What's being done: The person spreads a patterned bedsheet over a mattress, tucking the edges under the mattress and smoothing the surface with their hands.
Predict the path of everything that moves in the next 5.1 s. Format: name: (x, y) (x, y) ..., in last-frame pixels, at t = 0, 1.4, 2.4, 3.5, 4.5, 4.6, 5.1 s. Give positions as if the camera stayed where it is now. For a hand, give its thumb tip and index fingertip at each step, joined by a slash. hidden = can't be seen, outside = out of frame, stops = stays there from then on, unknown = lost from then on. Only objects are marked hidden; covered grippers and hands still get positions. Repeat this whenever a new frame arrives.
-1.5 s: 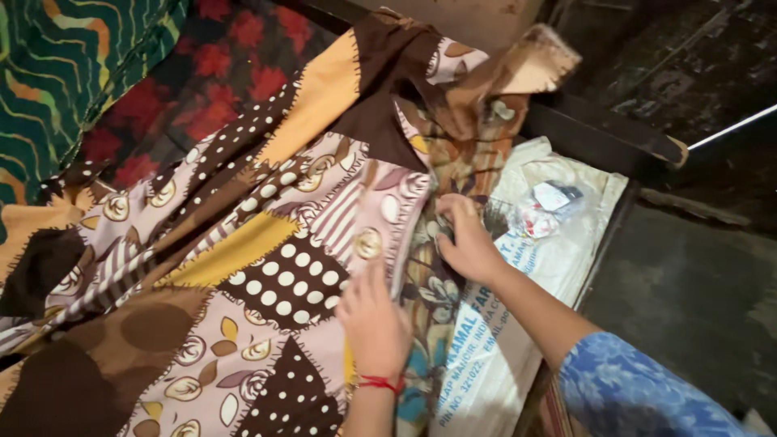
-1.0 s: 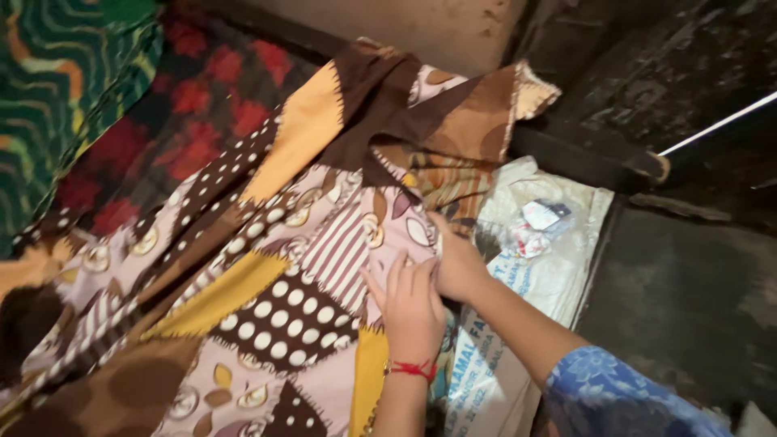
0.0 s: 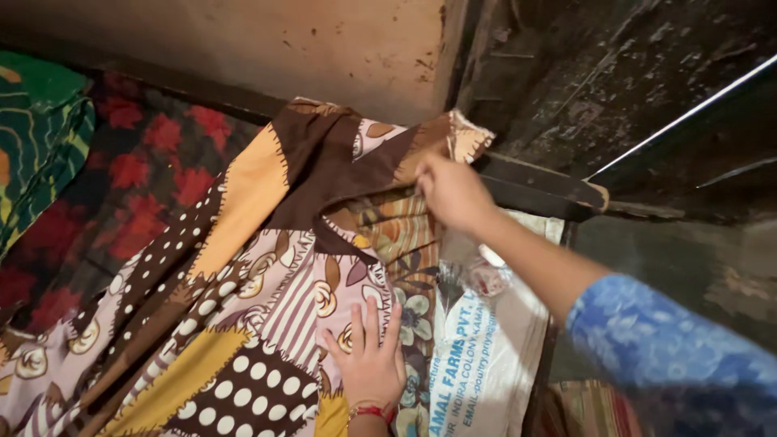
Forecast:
patchwork-patterned bedsheet: (237, 322) (228, 361) (276, 341) (330, 330) (292, 320) (293, 327) (249, 356)
left hand: (397, 344)/(397, 306) (412, 340)/(403, 306) (483, 317)/(485, 295) (459, 209)/(436, 176) (426, 194)/(401, 157) (424, 230)/(390, 192) (357, 369)/(272, 338)
right hand: (423, 173)/(422, 165) (415, 245)/(424, 245) (523, 257)/(505, 249) (553, 221)/(572, 219) (468, 237)/(479, 232) (465, 239)/(482, 236) (403, 327)/(389, 285)

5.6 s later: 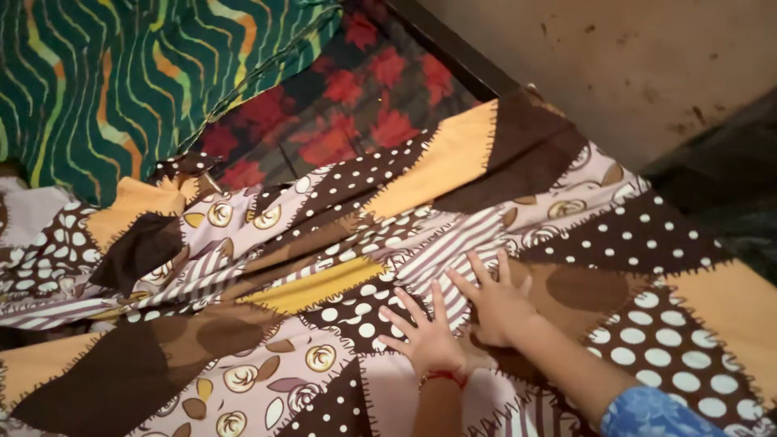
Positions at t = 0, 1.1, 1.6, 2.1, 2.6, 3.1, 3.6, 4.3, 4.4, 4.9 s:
patchwork-patterned bedsheet: (340, 297) (287, 378) (263, 329) (240, 359) (201, 431) (302, 388) outside outside outside (224, 430)
left hand: (492, 354)/(428, 277) (253, 257)/(251, 246) (268, 247)/(222, 189) (141, 202)/(137, 193) (273, 342)/(236, 308) outside/(294, 396) outside/(320, 399) outside outside (297, 429)/(236, 412)
right hand: (470, 334)/(444, 272) (339, 258)/(322, 218) (399, 97)/(407, 88) (307, 225)/(287, 202) (360, 259)/(327, 192) (350, 421)/(312, 393) (348, 394)/(346, 336) (371, 382)/(343, 341) (344, 391)/(311, 356) (262, 422)/(223, 398)

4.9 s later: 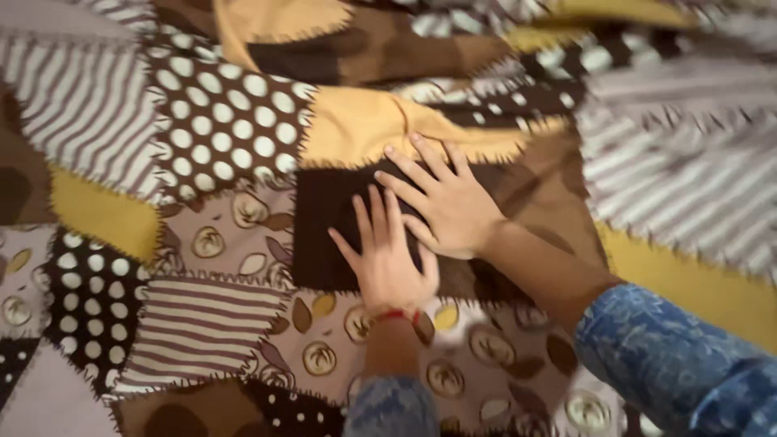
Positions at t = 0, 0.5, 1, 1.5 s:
patchwork-patterned bedsheet: (364, 200) (371, 212) (381, 242) (416, 285)
left hand: (420, 247)/(384, 194) (459, 267)/(410, 209) (483, 285)/(441, 234) (372, 222)/(340, 176)
right hand: (403, 222)/(381, 173) (420, 210)/(393, 172) (414, 190)/(403, 165) (439, 264)/(430, 209)

